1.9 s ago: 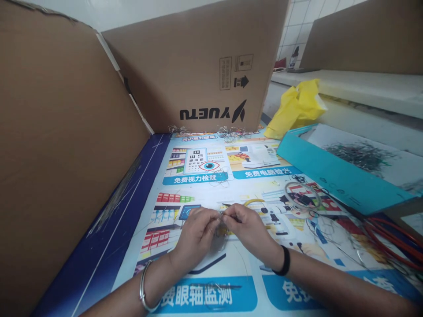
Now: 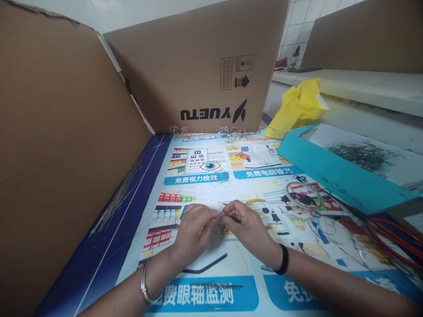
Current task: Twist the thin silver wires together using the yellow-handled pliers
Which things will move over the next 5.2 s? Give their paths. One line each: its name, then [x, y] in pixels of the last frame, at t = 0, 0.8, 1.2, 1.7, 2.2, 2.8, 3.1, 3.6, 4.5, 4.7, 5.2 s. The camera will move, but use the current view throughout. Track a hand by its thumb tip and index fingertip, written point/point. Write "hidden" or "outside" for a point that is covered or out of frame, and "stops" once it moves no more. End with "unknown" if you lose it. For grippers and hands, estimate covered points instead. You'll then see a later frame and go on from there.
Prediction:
tangled bunch of thin silver wires: [219, 226] [214, 231] [211, 229] [211, 230] [214, 229] [216, 228] stops
yellow-handled pliers: [248, 206] [248, 206] [248, 206] [248, 213] [238, 225] [235, 221] [234, 220] [236, 220] [239, 219] [239, 219] [243, 219]
left hand: [216, 219]/[222, 219] [214, 212]/[219, 217] [210, 209]/[215, 213] [211, 210]/[215, 214] [210, 209]/[214, 209] [213, 210]/[219, 212] [216, 211]/[222, 211] [216, 212]/[221, 212] [219, 217]/[220, 215] [219, 217]/[218, 216] [218, 216]/[216, 214]
right hand: [225, 217]/[226, 216] [222, 220]/[221, 224] [247, 218]/[241, 202] [245, 212]/[247, 211] [227, 228]/[232, 229] [227, 221]/[232, 225] [227, 220]/[232, 225] [229, 220]/[232, 225] [231, 219]/[233, 224] [230, 219]/[233, 223] [233, 216]/[237, 221]

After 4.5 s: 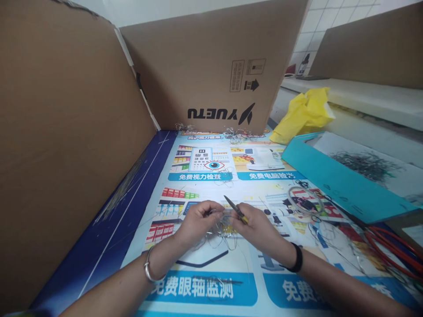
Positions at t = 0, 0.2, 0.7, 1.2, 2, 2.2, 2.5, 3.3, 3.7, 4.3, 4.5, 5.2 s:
right hand: [234, 218]/[236, 222] [233, 217]/[235, 222] [236, 215]/[239, 220] [249, 211]/[247, 212] [247, 211]/[245, 210] [248, 212]/[245, 214] [247, 214]/[246, 219] [244, 214]/[245, 216] [247, 211]/[246, 214] [245, 212]/[246, 216] [245, 212]/[246, 216] [241, 214]/[246, 216]

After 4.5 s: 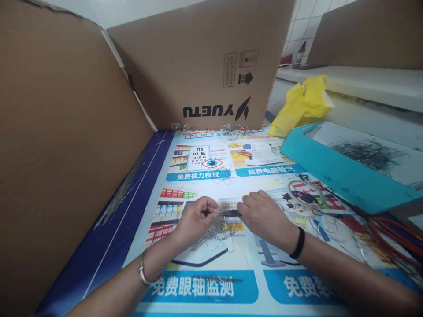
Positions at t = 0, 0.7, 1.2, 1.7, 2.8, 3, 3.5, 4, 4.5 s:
tangled bunch of thin silver wires: [215, 226] [216, 227] [217, 231] [217, 235] stops
left hand: [216, 214]/[217, 211] [216, 213]/[217, 210] [218, 217]/[220, 209] stops

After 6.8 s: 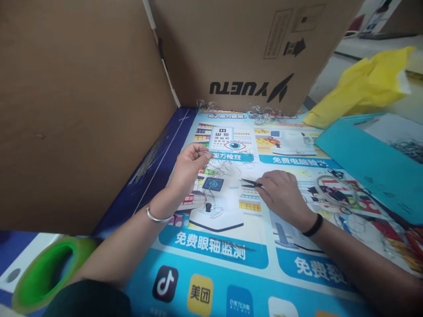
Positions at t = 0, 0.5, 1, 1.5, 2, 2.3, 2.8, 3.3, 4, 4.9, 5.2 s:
tangled bunch of thin silver wires: [223, 171] [217, 168] [217, 162] [215, 162] [216, 164] [216, 164] [218, 165] [219, 167] [245, 190] [241, 196] [242, 196]
left hand: [211, 155]/[208, 152] [210, 152]/[205, 149] [207, 149]/[203, 146] [206, 147]/[202, 145] [207, 148]/[204, 145] [208, 149]/[205, 146] [209, 153]/[206, 151] [211, 155]/[208, 153] [242, 177]/[241, 174] [241, 184]/[242, 180] [243, 184]/[244, 181]
right hand: [256, 188]/[255, 186] [224, 218]/[216, 212] [222, 217]/[215, 210] [215, 211]/[209, 199] [216, 215]/[211, 204] [218, 216]/[213, 206] [218, 215]/[213, 205] [219, 215]/[214, 208] [265, 191]/[265, 200] [252, 197]/[244, 185] [253, 194]/[246, 190]

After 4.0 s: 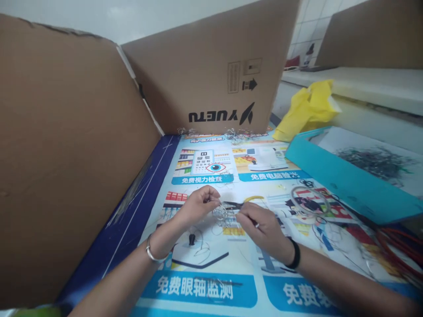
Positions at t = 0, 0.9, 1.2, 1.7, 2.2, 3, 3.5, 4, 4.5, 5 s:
tangled bunch of thin silver wires: [224, 215] [222, 221] [222, 222] [223, 223] [223, 224] [221, 221] stops
left hand: [220, 203]/[219, 199] [221, 208]/[222, 204] [222, 209]/[223, 205] [222, 209]/[223, 207] [222, 211]/[222, 210] [222, 204]/[219, 203] [224, 207]/[222, 206] [216, 202]/[217, 203] [217, 205]/[218, 208] [213, 201]/[215, 205]
right hand: [239, 215]/[241, 225] [233, 221]/[223, 210] [232, 219]/[225, 215] [233, 218]/[228, 218] [233, 219]/[227, 217] [237, 215]/[231, 210] [234, 220]/[226, 216] [234, 219]/[228, 219] [231, 215]/[230, 214] [226, 205]/[227, 209]

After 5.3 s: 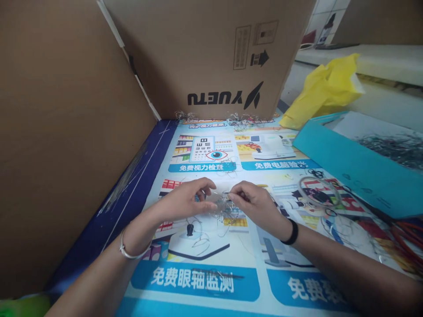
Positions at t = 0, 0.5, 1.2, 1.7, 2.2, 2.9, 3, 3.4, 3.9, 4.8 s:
tangled bunch of thin silver wires: [227, 208] [224, 210] [221, 208] [217, 208] [220, 209] [222, 207] [222, 206] [223, 210] [227, 216] [228, 218]
left hand: [215, 207]/[217, 194] [224, 228]/[228, 185] [219, 192]/[220, 196] [217, 190]/[218, 194] [218, 192]/[219, 196] [218, 191]/[219, 195] [218, 191]/[219, 195] [218, 195]/[219, 194] [220, 200]/[222, 202] [223, 200]/[223, 202]
right hand: [232, 195]/[233, 199] [233, 195]/[234, 198] [232, 195]/[231, 198] [240, 218]/[239, 216] [238, 217]/[238, 217] [243, 211]/[242, 215] [243, 209]/[242, 214] [246, 211]/[243, 212] [246, 215]/[244, 217] [246, 217]/[244, 220]

